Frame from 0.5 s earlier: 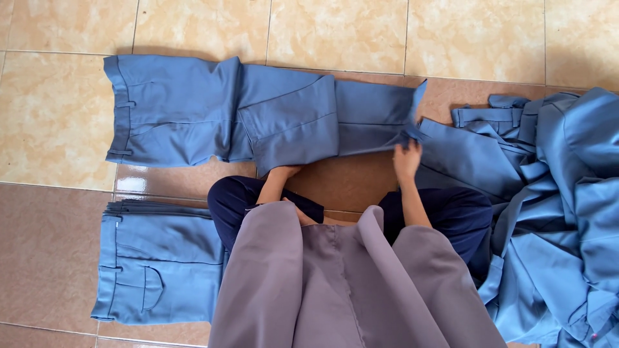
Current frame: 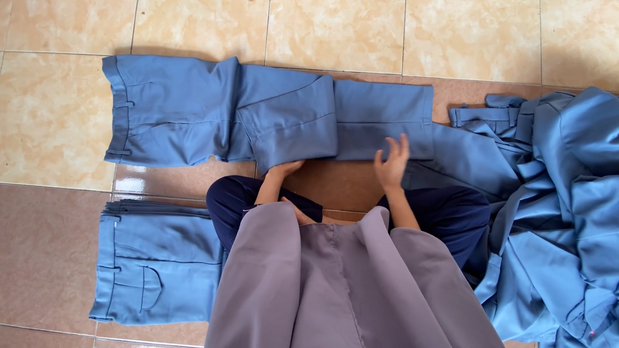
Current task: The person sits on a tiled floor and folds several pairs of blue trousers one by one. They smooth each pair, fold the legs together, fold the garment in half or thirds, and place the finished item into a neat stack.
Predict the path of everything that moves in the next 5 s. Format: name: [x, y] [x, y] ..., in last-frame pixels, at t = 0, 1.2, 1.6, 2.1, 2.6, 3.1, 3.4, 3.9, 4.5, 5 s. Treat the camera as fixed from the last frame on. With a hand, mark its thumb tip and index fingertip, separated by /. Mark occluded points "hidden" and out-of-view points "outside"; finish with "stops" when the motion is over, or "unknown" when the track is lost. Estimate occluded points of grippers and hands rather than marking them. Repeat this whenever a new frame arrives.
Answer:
blue trousers: [261, 114] [265, 111] [264, 110] [263, 111] [264, 111] [290, 115] [288, 114] [289, 115] [263, 117] [256, 116]
left hand: [293, 158]/[308, 154] [281, 156]/[279, 138] [266, 151]/[261, 148] [278, 159]/[272, 152] [279, 162]/[274, 152] [290, 166]/[288, 156] [290, 164]/[288, 159] [297, 168]/[295, 162] [358, 141]/[344, 145] [310, 133]/[303, 123]
right hand: [382, 150]/[387, 138] [416, 143]/[417, 154] [397, 151]/[398, 155] [406, 154]/[424, 158] [412, 143]/[426, 147] [473, 134]/[475, 145] [447, 146]/[450, 159] [442, 132]/[443, 130] [362, 159]/[358, 143] [368, 163]/[378, 133]

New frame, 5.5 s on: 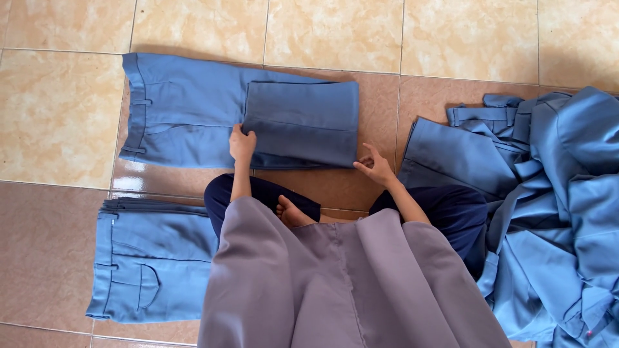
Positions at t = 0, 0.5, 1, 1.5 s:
blue trousers: [240, 115] [241, 115] [273, 118] [274, 117]
left hand: [250, 134]/[243, 126] [247, 149]/[243, 138] [290, 153]/[278, 136] [285, 129]/[282, 118]
right hand: [352, 165]/[362, 143] [352, 161]/[350, 149] [402, 146]/[404, 150] [379, 149]/[388, 144]

